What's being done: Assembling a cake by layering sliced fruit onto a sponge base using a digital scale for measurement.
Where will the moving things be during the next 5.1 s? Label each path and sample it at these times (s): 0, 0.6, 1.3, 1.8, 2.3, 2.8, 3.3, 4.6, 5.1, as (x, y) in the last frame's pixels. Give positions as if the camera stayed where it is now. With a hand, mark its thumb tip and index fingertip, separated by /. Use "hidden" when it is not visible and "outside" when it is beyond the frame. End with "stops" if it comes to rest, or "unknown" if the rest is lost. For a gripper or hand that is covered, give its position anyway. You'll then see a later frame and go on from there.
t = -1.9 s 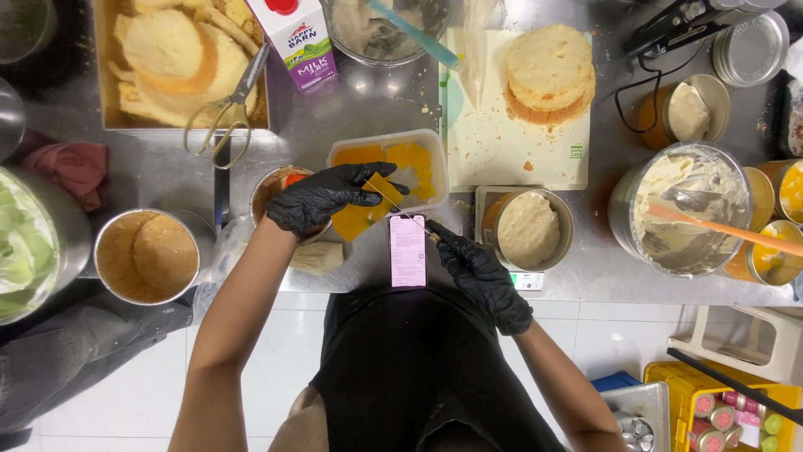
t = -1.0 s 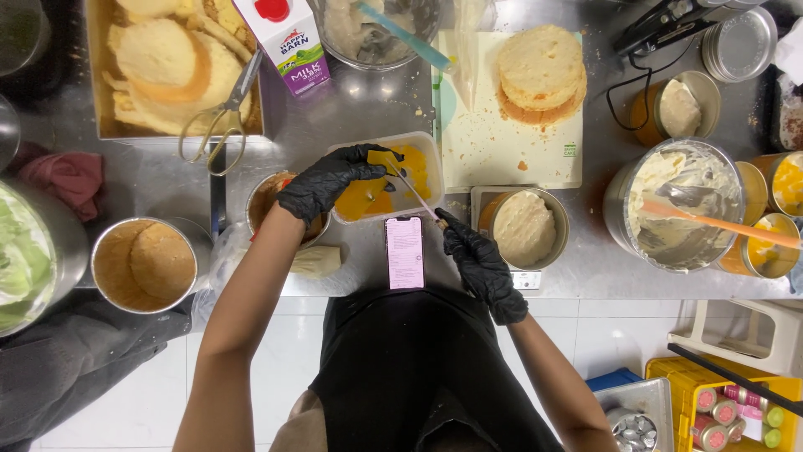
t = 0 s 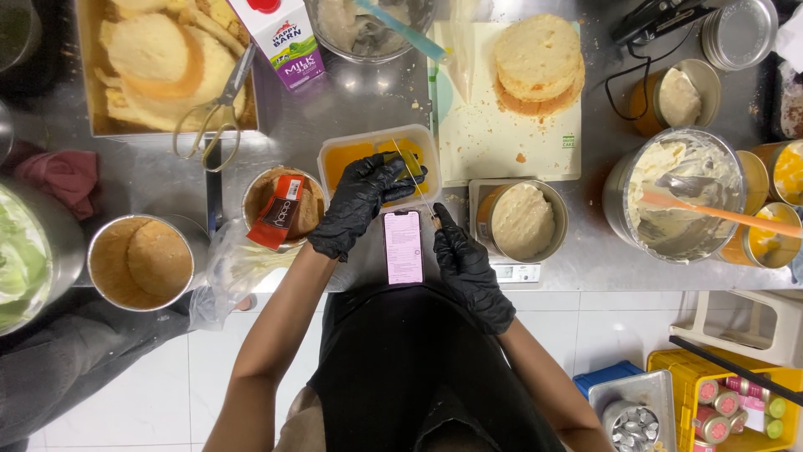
wooden-handled knife: (425, 202) (432, 203) (415, 202) (432, 208) (445, 219) (445, 219) (445, 209) (446, 212) (450, 220)
large orange jelly slice: (406, 163) (401, 159) (400, 160) (400, 164) (401, 181) (403, 185) (409, 182) (409, 187) (410, 192)
left hand: (395, 165)/(405, 160) (389, 169)/(397, 157) (382, 157)/(398, 151) (388, 159)/(404, 150) (404, 200)/(412, 173) (405, 212)/(414, 174) (417, 204)/(429, 174) (415, 199)/(427, 155) (412, 205)/(429, 159)
right hand: (439, 240)/(438, 208) (444, 231)/(434, 224) (426, 235)/(426, 209) (444, 240)/(432, 232) (472, 246)/(461, 217) (471, 246)/(458, 215) (471, 244)/(463, 218) (476, 247)/(469, 227) (480, 251)/(469, 231)

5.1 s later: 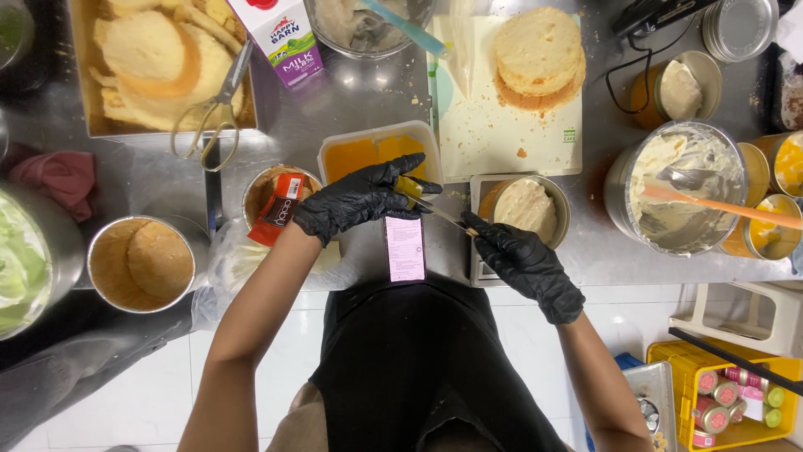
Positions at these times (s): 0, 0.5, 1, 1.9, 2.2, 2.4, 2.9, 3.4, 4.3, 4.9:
wooden-handled knife: (449, 217) (446, 219) (443, 208) (435, 205) (436, 211) (434, 209) (468, 203) (472, 208) (473, 214) (450, 205)
left hand: (411, 203)/(427, 156) (407, 212)/(427, 189) (380, 132)/(412, 154) (374, 111)/(413, 145) (403, 166)/(417, 153) (403, 171)/(415, 155) (405, 147)/(414, 154) (406, 191)/(396, 179) (384, 158)/(384, 159) (400, 146)/(413, 146)
right hand: (479, 248)/(468, 228) (467, 244)/(457, 222) (466, 242)/(456, 211) (451, 229)/(445, 210) (453, 224)/(444, 221) (460, 232)/(450, 218) (494, 247)/(493, 228) (492, 247)/(490, 225) (494, 249)/(488, 230) (464, 242)/(456, 215)

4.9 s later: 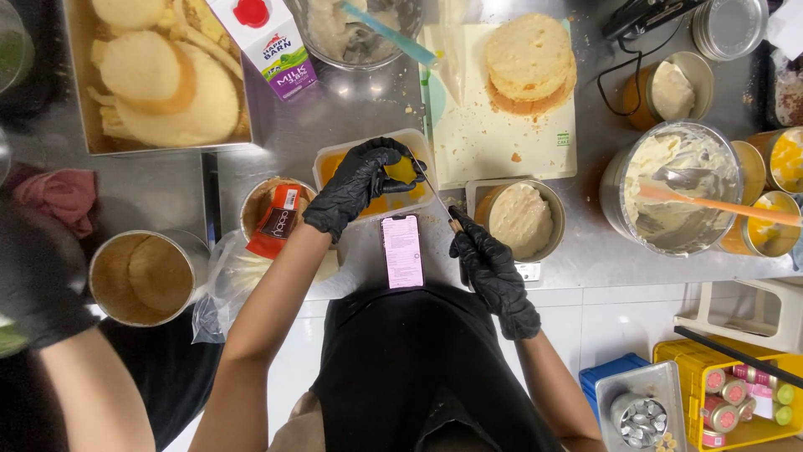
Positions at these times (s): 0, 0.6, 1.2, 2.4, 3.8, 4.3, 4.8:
wooden-handled knife: (444, 208) (423, 204) (420, 203) (411, 203) (431, 219) (435, 224) (437, 223)
small orange jelly slice: (400, 168) (400, 163) (395, 161) (392, 161) (389, 180) (394, 190) (395, 194)
left hand: (393, 152)/(406, 151) (393, 157)/(402, 148) (378, 151)/(390, 147) (379, 148)/(398, 143) (387, 186)/(404, 176) (392, 211)/(414, 193) (393, 215)/(412, 197)
right hand: (460, 245)/(451, 218) (440, 247)/(433, 212) (431, 232)/(430, 200) (423, 223)/(415, 210) (459, 252)/(450, 222) (464, 254)/(453, 227) (458, 249)/(448, 230)

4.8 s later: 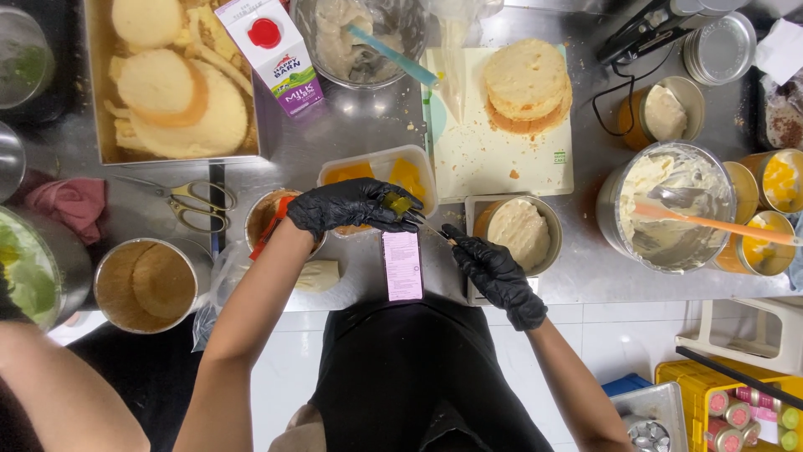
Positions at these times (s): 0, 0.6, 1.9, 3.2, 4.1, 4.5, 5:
wooden-handled knife: (438, 232) (431, 228) (432, 222) (453, 213) (440, 218) (426, 222) (422, 224)
small orange jelly slice: (398, 203) (383, 194) (394, 192) hidden hidden hidden hidden
left hand: (395, 224)/(414, 206) (377, 174)/(401, 181) (378, 147)/(415, 171) (400, 174)/(414, 157) (406, 199)/(404, 193) (388, 186)/(398, 175) (384, 192)/(394, 177)
right hand: (458, 258)/(448, 239) (454, 254)/(444, 232) (452, 248)/(444, 226) (470, 233)/(459, 231) (461, 242)/(452, 245) (446, 247)/(435, 232) (439, 253)/(436, 225)

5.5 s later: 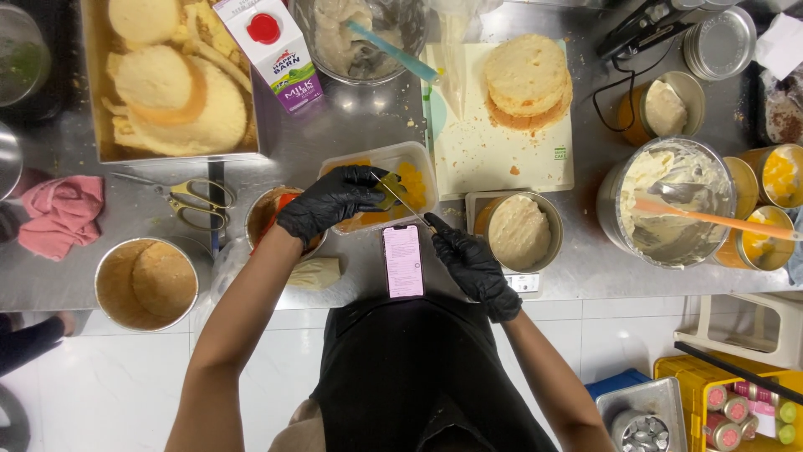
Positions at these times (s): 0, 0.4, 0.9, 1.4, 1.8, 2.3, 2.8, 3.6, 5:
wooden-handled knife: (417, 217) (415, 215) (411, 217) (426, 208) (434, 204) (418, 214) (416, 215) (425, 212) (444, 213)
left hand: (377, 193)/(388, 180) (383, 204)/(394, 177) (383, 208)/(395, 176) (372, 186)/(383, 168) (381, 172)/(394, 161) (383, 174)/(387, 161) (370, 168)/(375, 158) (386, 178)/(388, 159) (391, 168)/(390, 167)
right hand: (438, 244)/(432, 217) (439, 248)/(431, 222) (431, 242)/(423, 216) (437, 236)/(429, 212) (442, 226)/(437, 205) (431, 247)/(431, 214) (435, 248)/(428, 218) (435, 242)/(431, 213) (456, 235)/(448, 255)

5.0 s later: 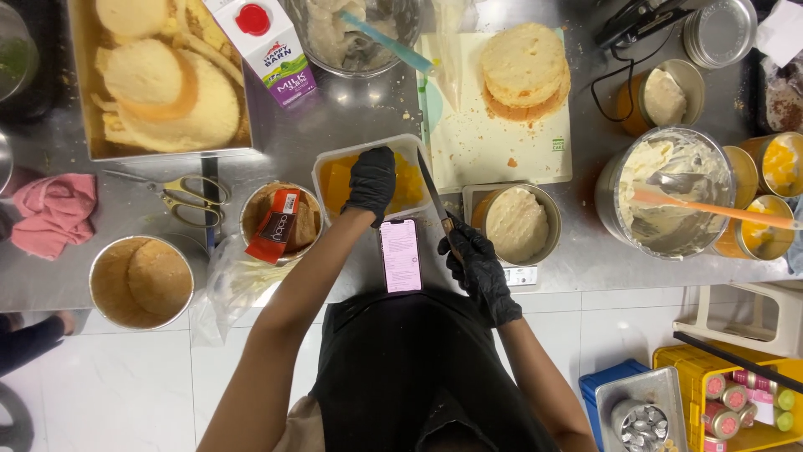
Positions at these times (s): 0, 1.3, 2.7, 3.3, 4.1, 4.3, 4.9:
wooden-handled knife: (440, 208) (429, 207) (420, 217) (427, 212) (454, 199) (455, 203) (417, 204)
left hand: (386, 163)/(385, 162) (385, 175)/(397, 169) (382, 178)/(393, 169) (387, 179)/(393, 164) (386, 173)/(392, 156) (382, 178)/(389, 160) (348, 176)/(337, 159)
right hand: (453, 230)/(444, 250) (443, 241)/(442, 209) (439, 246)/(429, 219) (446, 232)/(434, 229) (473, 218)/(459, 216) (474, 222)/(459, 219) (430, 240)/(427, 217)

